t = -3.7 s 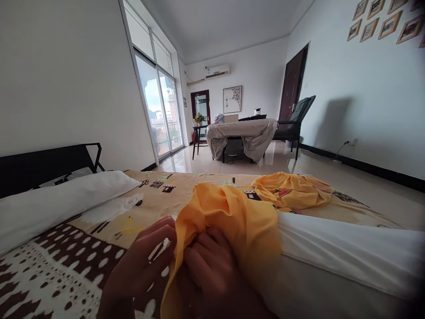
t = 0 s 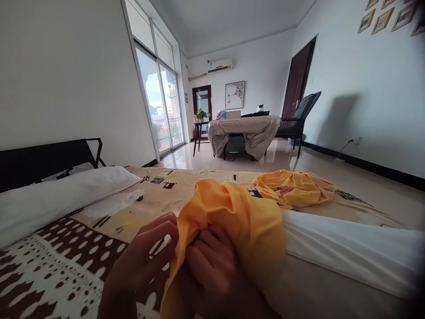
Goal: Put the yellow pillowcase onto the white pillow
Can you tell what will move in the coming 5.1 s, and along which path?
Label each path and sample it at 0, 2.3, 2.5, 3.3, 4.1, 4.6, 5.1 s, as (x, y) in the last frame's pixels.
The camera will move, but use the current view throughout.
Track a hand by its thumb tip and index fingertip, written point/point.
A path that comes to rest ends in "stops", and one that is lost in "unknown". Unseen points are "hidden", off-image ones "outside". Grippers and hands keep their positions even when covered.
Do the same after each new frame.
yellow pillowcase with rabbit print: (230, 218) (231, 218) (231, 218) (211, 221) (216, 226) (219, 217) (210, 234)
white pillow: (339, 266) (344, 273) (346, 274) (355, 276) (374, 280) (384, 283) (380, 278)
right hand: (183, 258)/(188, 273) (187, 247)/(188, 265) (185, 249)/(188, 265) (206, 236)/(203, 212) (229, 242)/(222, 245) (210, 255)/(200, 226) (220, 238)/(209, 234)

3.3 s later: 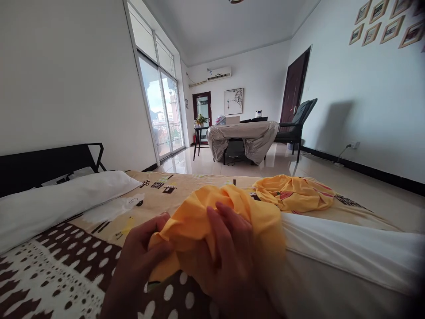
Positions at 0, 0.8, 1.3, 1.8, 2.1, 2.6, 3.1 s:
yellow pillowcase with rabbit print: (212, 222) (217, 226) (219, 218) (211, 234) (216, 231) (207, 229) (205, 233)
white pillow: (339, 266) (354, 269) (362, 271) (361, 268) (351, 265) (353, 267) (332, 264)
left hand: (178, 239)/(168, 244) (169, 229)/(158, 235) (187, 270)/(182, 283) (168, 267)/(177, 256) (183, 233)/(187, 226) (181, 218)/(175, 226) (170, 207)/(169, 206)
right hand: (208, 237)/(205, 213) (229, 240)/(223, 243) (211, 253)/(202, 225) (220, 237)/(211, 233) (235, 222)/(230, 218) (233, 212)/(226, 205) (302, 208)/(306, 197)

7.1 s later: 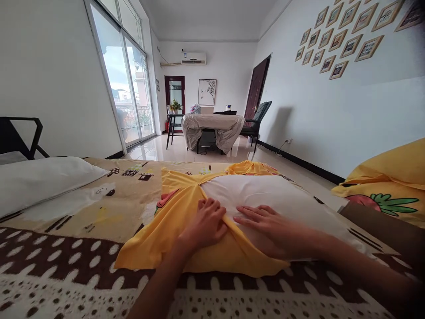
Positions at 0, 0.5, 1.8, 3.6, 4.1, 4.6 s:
yellow pillowcase with rabbit print: (179, 217) (184, 218) (180, 221) (183, 164) (180, 165) (216, 175)
white pillow: (256, 202) (256, 204) (258, 223) (279, 207) (234, 231) (211, 243)
left hand: (224, 224)/(223, 222) (254, 249)/(243, 247) (261, 272)/(262, 268) (237, 233)/(238, 223) unknown
right hand: (265, 244)/(236, 219) (266, 220)/(254, 209) unknown

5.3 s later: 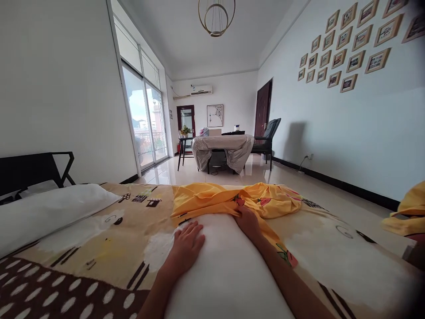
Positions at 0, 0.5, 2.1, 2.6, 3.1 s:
yellow pillowcase with rabbit print: (212, 199) (215, 203) (214, 216) (216, 223) (218, 233)
left hand: (202, 235)/(204, 227) (199, 234)/(201, 228) (170, 239)/(173, 227) unknown
right hand: (237, 215)/(233, 212) (251, 207)/(249, 206) (257, 223)/(247, 221) (269, 224)/(261, 227) (280, 247)/(279, 258)

